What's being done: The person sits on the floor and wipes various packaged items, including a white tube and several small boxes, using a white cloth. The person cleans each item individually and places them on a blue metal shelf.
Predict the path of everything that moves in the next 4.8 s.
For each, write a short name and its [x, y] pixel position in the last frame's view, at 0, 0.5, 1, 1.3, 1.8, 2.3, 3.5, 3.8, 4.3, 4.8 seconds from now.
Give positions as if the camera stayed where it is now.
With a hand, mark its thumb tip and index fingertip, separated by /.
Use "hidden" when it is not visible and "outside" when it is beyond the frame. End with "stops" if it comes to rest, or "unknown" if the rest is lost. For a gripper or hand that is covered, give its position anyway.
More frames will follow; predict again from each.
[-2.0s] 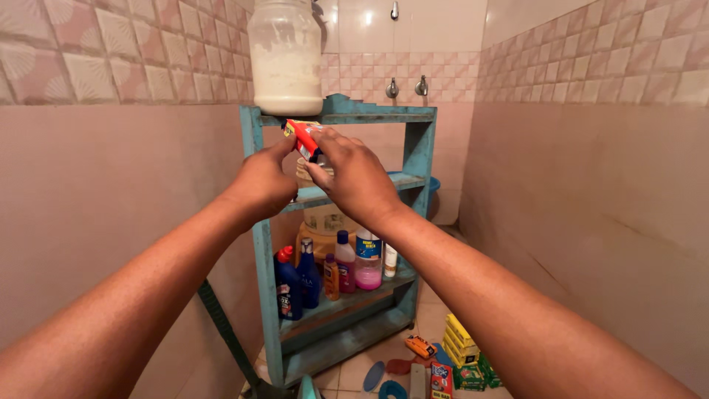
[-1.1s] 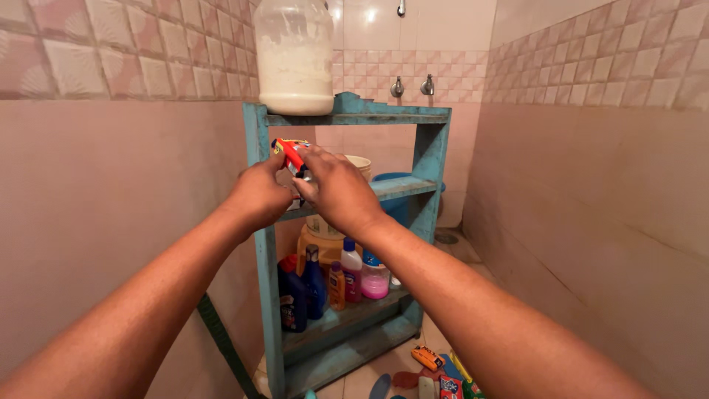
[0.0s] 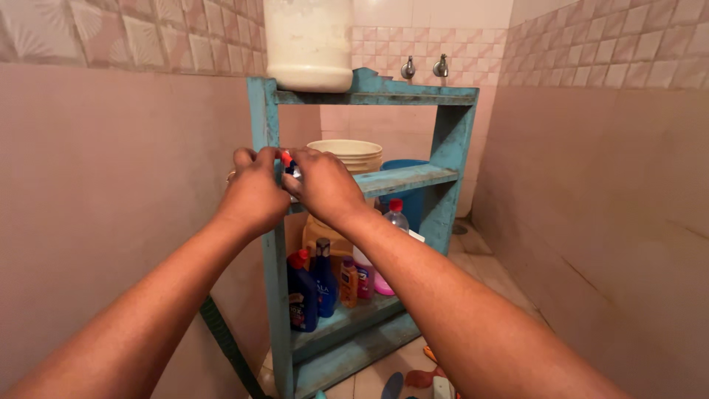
red, white and blue soap packet: [288, 164] [288, 176] [289, 178] [289, 179] [297, 176] [297, 176] [297, 176] [297, 176] hidden hidden
left hand: [284, 188]/[276, 153] [284, 185]/[271, 147] [268, 191]/[271, 149] [267, 191]/[270, 150] [292, 217]/[282, 167] [351, 246]/[342, 196] [487, 353]/[479, 292] [499, 383]/[489, 322] outside/[484, 347] outside/[485, 375]
right hand: [286, 180]/[288, 154] [290, 185]/[285, 161] [298, 178]/[280, 159] [295, 180]/[281, 161] [311, 206]/[316, 160] [354, 240]/[358, 191] [496, 352]/[499, 297] [507, 381]/[508, 327] outside/[503, 352] outside/[501, 380]

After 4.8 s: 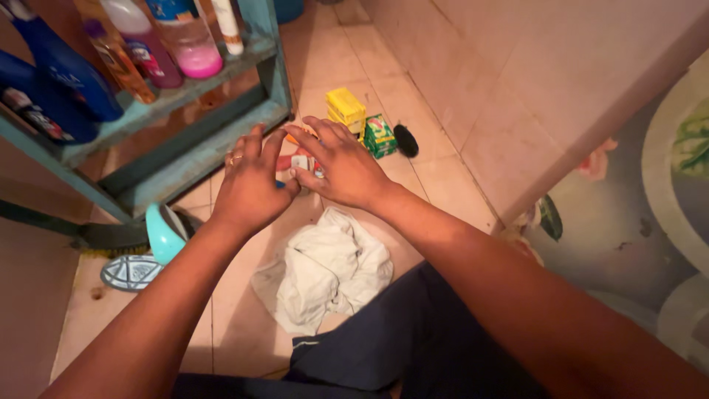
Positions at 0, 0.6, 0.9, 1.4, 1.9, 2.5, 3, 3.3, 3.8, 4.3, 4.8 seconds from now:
red Big Bar soap packet: [317, 167] [317, 167] [317, 167] [317, 167] [317, 167] [317, 167] [317, 167] [317, 167] [328, 158] [329, 161] [325, 156]
white cloth: [323, 268] [323, 268] [323, 268] [325, 272] [326, 250] [330, 243] [334, 241] [337, 240] [342, 240] [340, 242] [342, 235]
left hand: [296, 182]/[280, 127] [304, 202]/[293, 158] [308, 216]/[297, 174] [316, 244]/[307, 219] [296, 193]/[300, 192] [318, 203]/[319, 202] [308, 185]/[302, 182] [316, 177]/[307, 167] [325, 175]/[313, 169] [329, 176]/[314, 167] [326, 171]/[299, 167]
right hand: [298, 175]/[290, 125] [307, 196]/[302, 156] [310, 211]/[303, 172] [314, 236]/[315, 206] [315, 192]/[309, 210] [331, 170]/[316, 172] [323, 189]/[340, 167] [327, 196]/[342, 165] [334, 198]/[346, 170] [337, 197]/[349, 174] [338, 184]/[349, 164]

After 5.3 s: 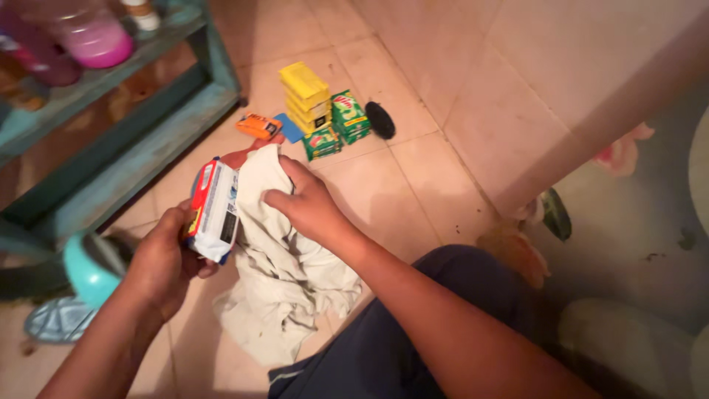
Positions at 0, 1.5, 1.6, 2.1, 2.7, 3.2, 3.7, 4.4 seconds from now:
red Big Bar soap packet: [214, 209] [217, 214] [231, 231] [244, 250] [219, 248] [219, 229] [278, 209] [253, 204]
white cloth: [279, 255] [280, 301] [280, 302] [285, 297] [268, 305] [273, 301] [307, 276] [275, 276]
left hand: [186, 210]/[218, 204] [194, 227]/[219, 212] [211, 232]/[236, 216] [227, 231]/[253, 215] [208, 221]/[236, 214] [213, 192]/[239, 192] [265, 195]/[287, 189] [239, 189]/[266, 184]
right hand: [267, 197]/[262, 162] [236, 279]/[198, 264] [240, 265]/[210, 242] [258, 224]/[237, 191] [240, 243]/[216, 214] [239, 240]/[221, 198] [304, 177]/[309, 146] [261, 226]/[244, 194]

